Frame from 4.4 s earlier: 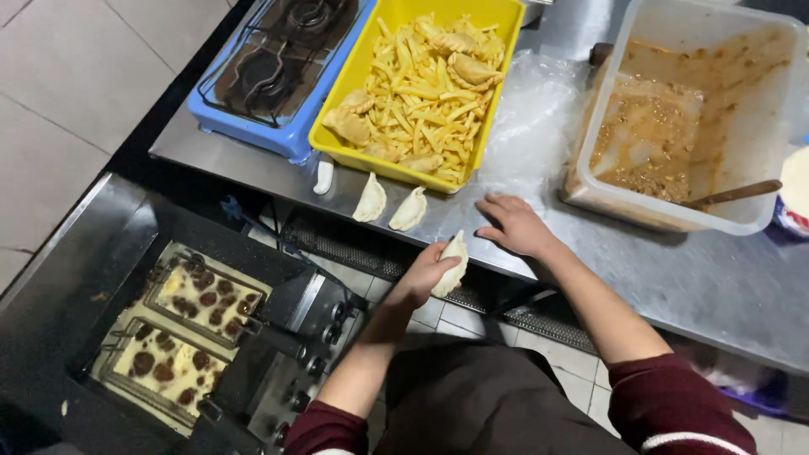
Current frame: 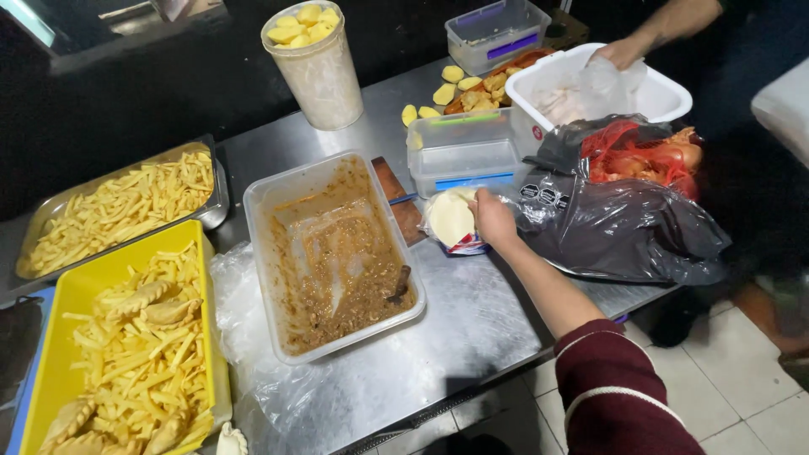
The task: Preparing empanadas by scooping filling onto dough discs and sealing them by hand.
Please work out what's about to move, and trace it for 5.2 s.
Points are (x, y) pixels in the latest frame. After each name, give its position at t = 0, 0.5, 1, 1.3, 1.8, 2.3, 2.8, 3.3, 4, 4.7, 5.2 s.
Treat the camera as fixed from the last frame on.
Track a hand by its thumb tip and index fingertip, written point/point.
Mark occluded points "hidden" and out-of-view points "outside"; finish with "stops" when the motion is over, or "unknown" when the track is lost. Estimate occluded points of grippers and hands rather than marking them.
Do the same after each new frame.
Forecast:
stack of dough discs: (450, 217) (441, 224) (464, 258) (482, 284) (477, 322) stops
single dough disc: hidden hidden hidden hidden (518, 369) (456, 426) outside (384, 444) (455, 377) (457, 403) (343, 431)
clear plastic separator sheet: hidden hidden hidden hidden (504, 370) (461, 435) outside (379, 448) (308, 388) (273, 343) hidden
right hand: (469, 204)/(479, 200) (448, 223)/(463, 204) (476, 252)/(485, 242) (491, 304)/(486, 296) (529, 358)/(525, 350) (480, 390)/(472, 337) outside/(384, 454) (401, 444)/(389, 437) (479, 362)/(467, 337) (477, 383)/(466, 359) outside

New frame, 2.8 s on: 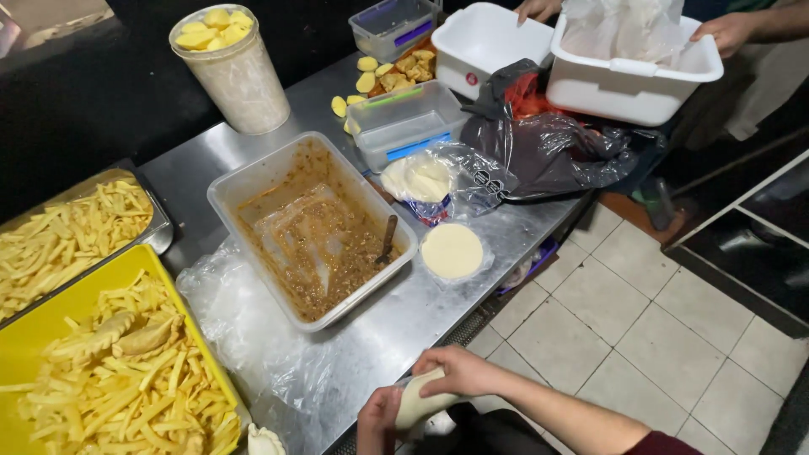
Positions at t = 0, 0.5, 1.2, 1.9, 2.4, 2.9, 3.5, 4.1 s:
single dough disc: (423, 397) (409, 372) (456, 283) (464, 305) (375, 356) (299, 417) (343, 414) (331, 379)
clear plastic separator sheet: (426, 411) (405, 377) (318, 358) (267, 332) hidden hidden hidden hidden
left hand: (394, 390)/(404, 390) (394, 378)/(404, 373) (290, 382)/(292, 377) (284, 323)/(270, 319) (351, 345)/(381, 318) (255, 408)/(291, 371) (344, 392)/(344, 349) (282, 379)/(318, 325)
right hand: (420, 396)/(414, 372) (424, 363)/(411, 366) (473, 260)/(456, 249) (476, 279)/(460, 268) (391, 400)/(377, 385) (434, 180)/(445, 144) (384, 419)/(371, 399) (375, 381)/(381, 376)

